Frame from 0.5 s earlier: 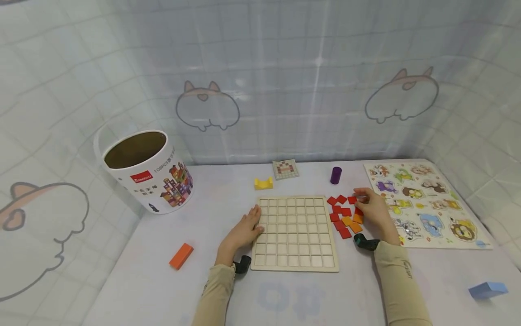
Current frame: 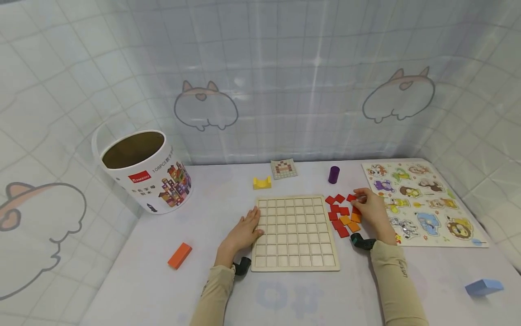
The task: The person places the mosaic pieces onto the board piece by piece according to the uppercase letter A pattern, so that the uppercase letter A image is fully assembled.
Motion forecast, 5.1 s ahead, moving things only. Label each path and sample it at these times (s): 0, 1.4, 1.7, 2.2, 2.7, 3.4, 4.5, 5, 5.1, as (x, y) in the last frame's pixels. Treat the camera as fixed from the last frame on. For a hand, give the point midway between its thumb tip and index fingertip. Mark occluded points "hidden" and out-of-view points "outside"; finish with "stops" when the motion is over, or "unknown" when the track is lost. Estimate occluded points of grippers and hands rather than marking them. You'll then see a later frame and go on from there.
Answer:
red square mosaic tile: (351, 197) (345, 194) (334, 194) (311, 196) (292, 200) (288, 203) stops
right hand: (349, 198) (343, 194) (331, 193) (308, 196) (288, 199) (283, 203) (338, 190) (335, 197) (335, 197)

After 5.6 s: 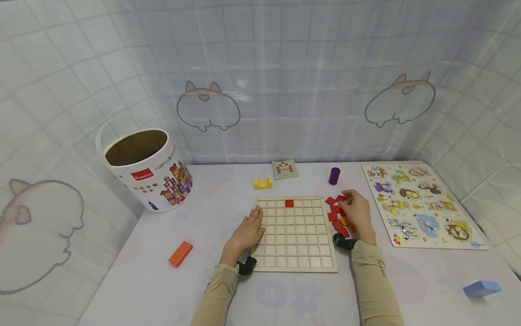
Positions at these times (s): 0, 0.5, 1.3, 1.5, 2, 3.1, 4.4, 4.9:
red square mosaic tile: (340, 198) (338, 195) (307, 195) (299, 199) (281, 210) stops
right hand: (336, 198) (334, 194) (302, 195) (293, 200) (274, 211) (283, 203) (327, 200) (327, 201)

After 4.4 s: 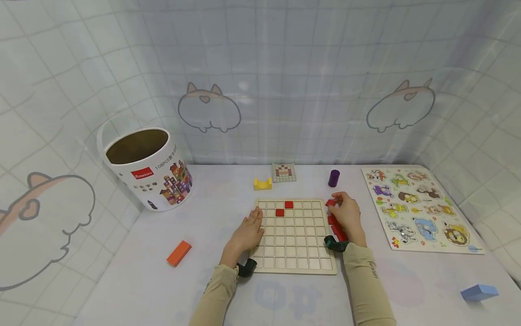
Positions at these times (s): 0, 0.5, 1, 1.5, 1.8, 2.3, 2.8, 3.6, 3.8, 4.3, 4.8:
red square mosaic tile: (331, 203) (330, 202) (323, 199) (307, 203) (301, 209) stops
right hand: (326, 202) (326, 202) (319, 200) (300, 206) (294, 210) (292, 212) (292, 213) (293, 211) (303, 203) (346, 203) (350, 213)

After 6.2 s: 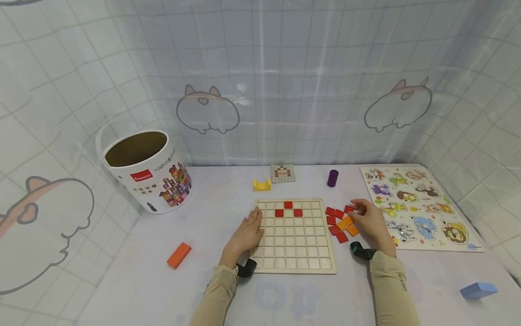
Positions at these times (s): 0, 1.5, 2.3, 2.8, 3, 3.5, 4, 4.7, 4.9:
red square mosaic tile: (348, 209) (301, 206) (269, 223) stops
right hand: (345, 209) (295, 209) (263, 224) (263, 224) (263, 223) (263, 222) (276, 212) (330, 197) (340, 199)

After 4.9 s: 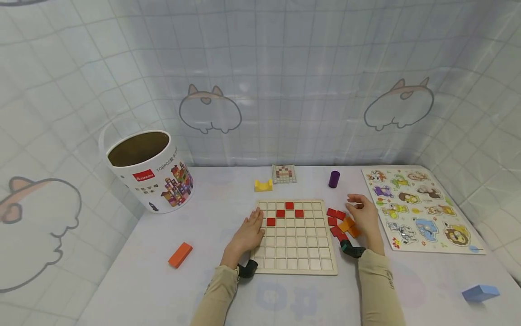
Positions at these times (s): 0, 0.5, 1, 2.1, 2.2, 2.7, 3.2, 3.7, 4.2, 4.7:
red square mosaic tile: (340, 216) (340, 216) (340, 216) (339, 212) (338, 212) (338, 211) (337, 210) (333, 208) (319, 208) (304, 212)
right hand: (342, 201) (341, 208) (341, 210) (334, 210) (334, 210) (335, 210) (332, 208) (328, 206) (314, 208) (299, 212)

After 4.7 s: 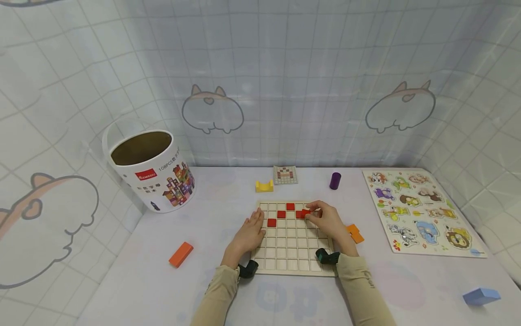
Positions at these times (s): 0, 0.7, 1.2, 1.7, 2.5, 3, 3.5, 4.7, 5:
red square mosaic tile: (305, 213) (276, 226) (271, 231) stops
red square mosaic tile: (330, 211) (330, 211) (330, 211) (330, 211) (330, 211) (330, 211) (331, 211) (320, 207) (310, 210)
right hand: (300, 213) (270, 228) (264, 232) (264, 232) (303, 210) (327, 209) (328, 211) (316, 209) (306, 213)

